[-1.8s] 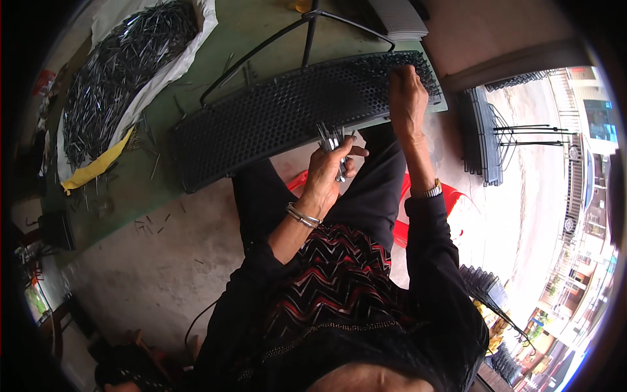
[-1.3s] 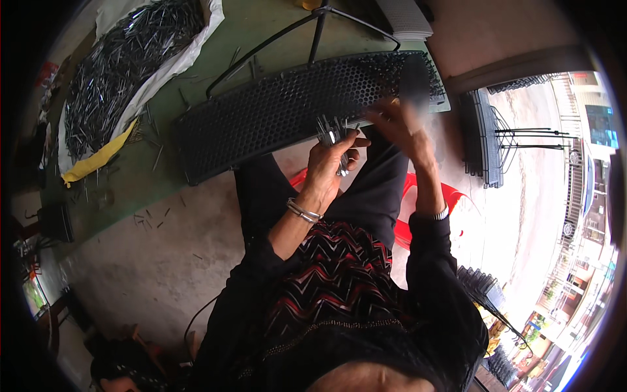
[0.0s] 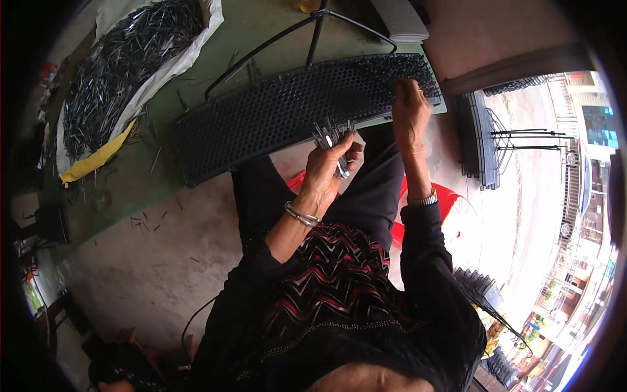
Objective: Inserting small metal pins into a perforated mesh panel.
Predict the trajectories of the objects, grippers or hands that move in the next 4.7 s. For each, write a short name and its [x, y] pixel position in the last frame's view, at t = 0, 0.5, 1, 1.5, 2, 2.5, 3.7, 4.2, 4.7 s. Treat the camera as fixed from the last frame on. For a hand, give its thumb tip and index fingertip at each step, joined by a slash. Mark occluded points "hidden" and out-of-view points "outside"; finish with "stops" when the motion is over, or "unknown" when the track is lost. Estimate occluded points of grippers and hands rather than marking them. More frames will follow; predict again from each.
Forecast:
right hand: [399, 84]/[399, 81] [358, 129]/[354, 125] [376, 108]/[373, 108] [389, 75]/[390, 73] [388, 75]/[392, 76] [382, 79]/[383, 74] [390, 83]/[389, 82] [383, 69]/[385, 68] [378, 70]/[380, 67]

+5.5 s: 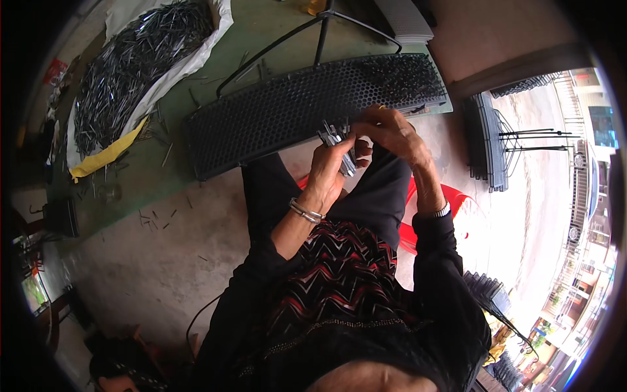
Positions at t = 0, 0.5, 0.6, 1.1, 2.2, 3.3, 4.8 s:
left hand: [352, 133]/[361, 133] [363, 141]/[370, 142] [363, 141]/[370, 144] [350, 116]/[359, 123] [356, 136]/[361, 140] [351, 133]/[361, 136] [345, 129]/[355, 133]
right hand: [363, 121]/[360, 115] [367, 122]/[366, 125] [366, 124]/[365, 126] [371, 123]/[369, 115] [365, 121]/[363, 126] [381, 57]/[385, 56] [367, 76]/[369, 68]

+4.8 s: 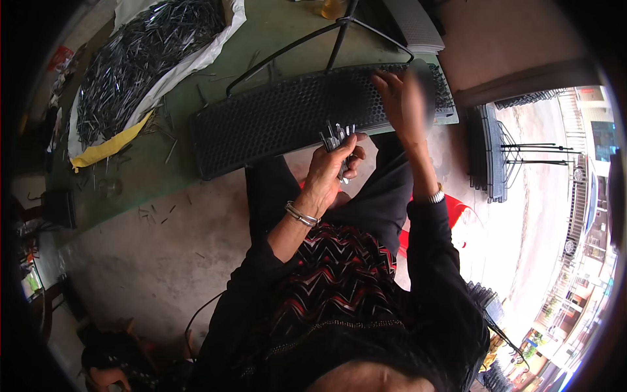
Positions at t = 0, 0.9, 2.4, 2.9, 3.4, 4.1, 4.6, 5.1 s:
right hand: [378, 83]/[380, 75] [396, 85]/[392, 83] [389, 68]/[390, 66] [388, 66]/[389, 64] [387, 69]/[386, 65] [385, 74]/[382, 68] [385, 68]/[385, 64] [385, 68]/[384, 63]

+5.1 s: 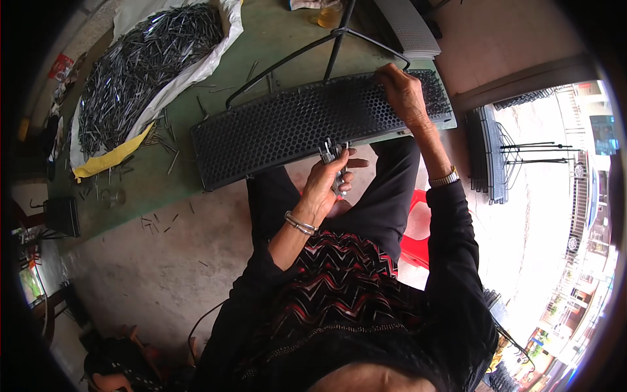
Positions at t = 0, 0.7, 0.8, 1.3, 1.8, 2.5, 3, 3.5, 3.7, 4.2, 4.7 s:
right hand: [381, 76]/[381, 72] [379, 82]/[377, 77] [378, 82]/[377, 77] [372, 79]/[374, 74] [372, 77]/[373, 73] [374, 76]/[376, 71] [364, 121]/[363, 117] [364, 142]/[362, 140] [364, 143]/[361, 141] [400, 86]/[399, 86] [387, 89]/[389, 86]

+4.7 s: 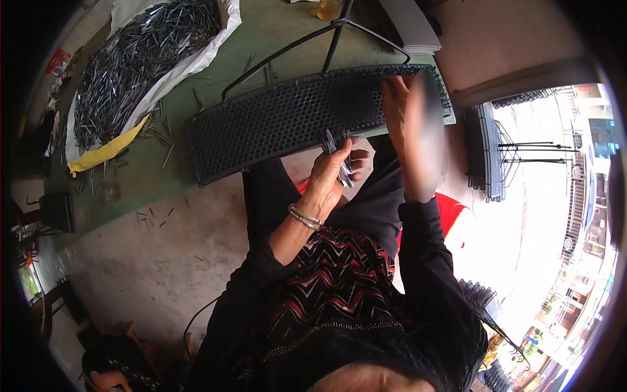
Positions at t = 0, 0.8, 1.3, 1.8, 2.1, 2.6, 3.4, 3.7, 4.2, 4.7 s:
right hand: [386, 82]/[388, 79] [383, 81]/[386, 78] [362, 137]/[360, 137] [367, 126]/[365, 126] [367, 124]/[365, 124] [364, 124]/[364, 124] [402, 87]/[405, 87] [388, 88]/[389, 86] [385, 120]/[384, 117] [393, 95]/[395, 93]

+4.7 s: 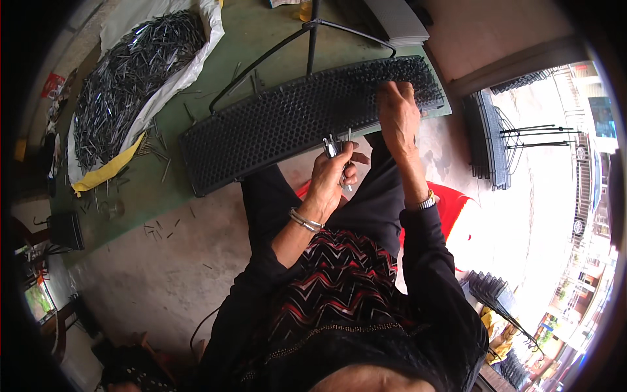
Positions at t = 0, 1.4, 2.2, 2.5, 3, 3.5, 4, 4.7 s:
bundle of metal pins: [338, 157] [337, 156] [342, 157] [339, 157] [331, 155] [329, 153] [325, 153] [317, 154]
left hand: [349, 141]/[357, 147] [356, 143]/[362, 146] [354, 143]/[365, 149] [355, 142]/[363, 145] [344, 140]/[353, 144] [339, 135]/[351, 139] [337, 137]/[347, 140] [331, 135]/[341, 139]
right hand: [382, 91]/[384, 89] [367, 125]/[368, 119] [390, 93]/[394, 92] [373, 119]/[377, 117] [371, 80]/[375, 79] [350, 63]/[355, 62] [346, 64]/[352, 61] [346, 88]/[346, 82]

